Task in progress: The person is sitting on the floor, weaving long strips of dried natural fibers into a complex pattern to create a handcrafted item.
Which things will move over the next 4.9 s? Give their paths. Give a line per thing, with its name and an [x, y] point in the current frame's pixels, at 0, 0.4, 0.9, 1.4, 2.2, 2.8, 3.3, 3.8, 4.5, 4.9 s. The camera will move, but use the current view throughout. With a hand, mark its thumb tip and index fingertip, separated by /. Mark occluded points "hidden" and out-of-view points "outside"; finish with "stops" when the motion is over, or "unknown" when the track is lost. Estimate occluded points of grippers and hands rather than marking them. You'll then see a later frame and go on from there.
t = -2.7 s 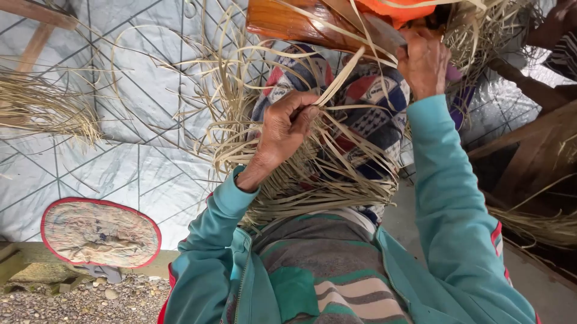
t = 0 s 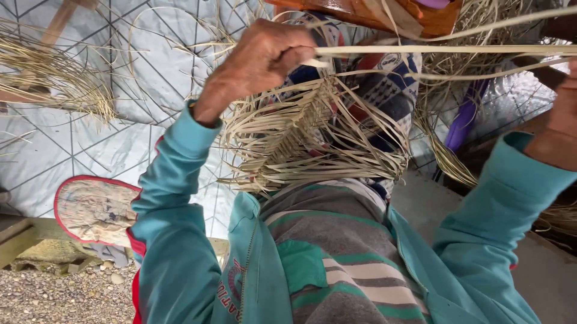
long dried fiber strips: [424, 50] [393, 45] [411, 71] [428, 69] [401, 78] [398, 75] [400, 77] [390, 93] [371, 79] [394, 114]
left hand: [307, 51]/[304, 62] [181, 30]/[187, 35] [358, 68]/[357, 50] [428, 65]/[434, 55] [378, 47]/[379, 48] [364, 68]/[366, 54] [383, 84]/[385, 88] [365, 73]/[378, 69] [367, 96]/[374, 91] [342, 137]/[348, 138]

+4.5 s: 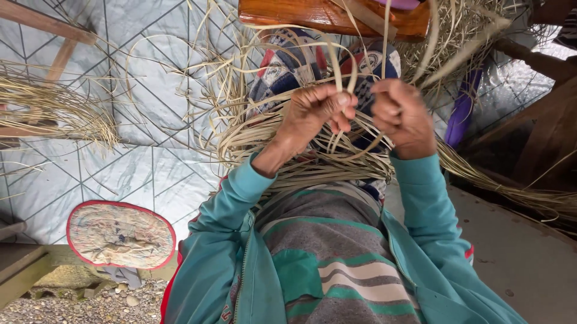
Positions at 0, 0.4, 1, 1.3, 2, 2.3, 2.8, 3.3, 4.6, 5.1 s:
long dried fiber strips: [347, 86] [372, 118] [344, 93] [348, 95] [344, 108] [346, 111] [351, 116] [359, 123] [328, 120] [378, 115]
left hand: [344, 103]/[350, 98] [325, 144]/[331, 145] [154, 123]/[148, 125] [131, 108]/[140, 111] [85, 110]/[83, 109] [90, 101]/[89, 94] [88, 97]/[80, 87] [96, 85]/[94, 93] unknown
right hand: [399, 86]/[383, 90] [440, 74]/[437, 85] [524, 67]/[519, 66] [498, 71]/[492, 69] [508, 97]/[501, 106] [516, 101]/[511, 111] [522, 117]/[517, 120] [539, 127]/[535, 131] [557, 146]/[551, 157] [567, 151]/[561, 170]

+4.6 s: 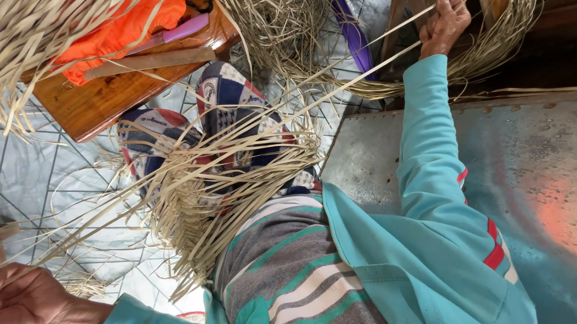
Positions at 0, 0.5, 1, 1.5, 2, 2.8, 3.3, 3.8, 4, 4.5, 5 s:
long dried fiber strips: [248, 137] [251, 125] [205, 114] [158, 177] [188, 152] [221, 139] [239, 119] [214, 131] [219, 139] [230, 111] [234, 127]
right hand: outside/[449, 12] outside/[473, 11] outside [204, 184]/[202, 181] [220, 132]/[209, 139] [229, 103]/[220, 108] outside [227, 101]/[245, 127] [226, 100]/[219, 110] outside outside

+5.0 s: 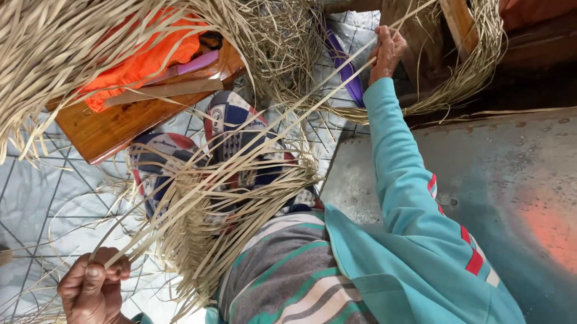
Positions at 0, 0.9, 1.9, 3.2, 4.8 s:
long dried fiber strips: [252, 148] [205, 152] [237, 130] [239, 169] [156, 198]
left hand: [93, 269]/[107, 275] [187, 172]/[193, 163] [209, 196]/[212, 193] [24, 302]/[32, 303] [98, 224]/[113, 229]
right hand: [383, 27]/[377, 33] [246, 148]/[242, 139] [280, 59]/[271, 66] [382, 39]/[383, 44] unknown

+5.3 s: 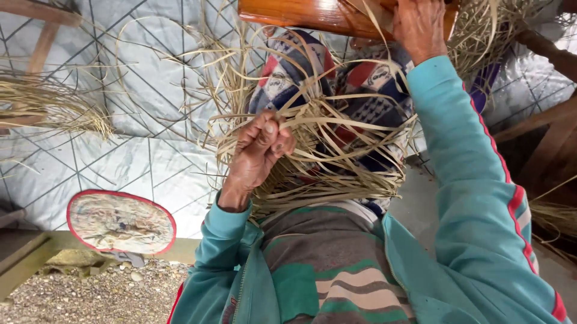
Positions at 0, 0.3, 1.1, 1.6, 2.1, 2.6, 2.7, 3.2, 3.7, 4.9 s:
small knife with purple handle: hidden hidden [357, 130] [351, 126] [354, 129] [354, 171] [345, 180] [359, 174] [401, 21] hidden
long dried fiber strips: [311, 117] [310, 114] [338, 126] [352, 132] [358, 133] [364, 161] [357, 162] [344, 162] [271, 124] [279, 157]
left hand: [271, 127]/[280, 128] [284, 125]/[293, 135] [325, 134]/[335, 141] [346, 143]/[345, 148] [345, 151]/[351, 146] [328, 132]/[330, 140] [336, 142]/[345, 149] [342, 125]/[347, 141] [239, 119]/[265, 109] [72, 159]/[73, 157]

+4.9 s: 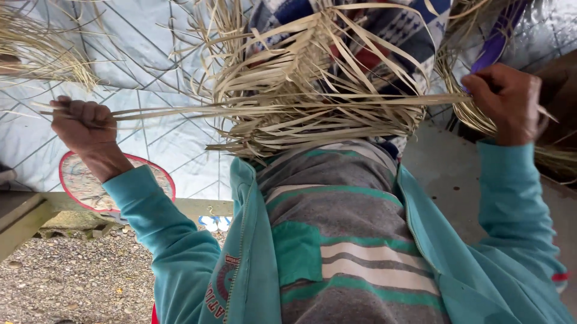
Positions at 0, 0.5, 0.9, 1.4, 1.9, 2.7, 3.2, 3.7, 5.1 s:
long dried fiber strips: [288, 106] [354, 110] hidden hidden hidden hidden hidden hidden hidden
partly woven fiber piece: [302, 76] [302, 76] [303, 71] [294, 67] [286, 69] [288, 72] [294, 74] [297, 77] [319, 89]
long dried fiber strips: hidden hidden hidden hidden hidden [433, 101] [480, 89] [500, 96] [405, 40]
left hand: [60, 102]/[60, 99] [273, 79]/[271, 45] [408, 112]/[394, 92] [400, 114]/[401, 89] [401, 104]/[395, 98] [408, 118]/[403, 103] [407, 107]/[398, 109] [404, 103]/[403, 96] [420, 48]/[426, 47]
right hand: [467, 78]/[471, 75] [456, 96]/[446, 96] [436, 106]/[422, 111] [453, 99]/[439, 102] [442, 88]/[439, 95] [454, 90]/[453, 85] [472, 90]/[467, 83] [483, 92]/[475, 86] [437, 101]/[427, 98]

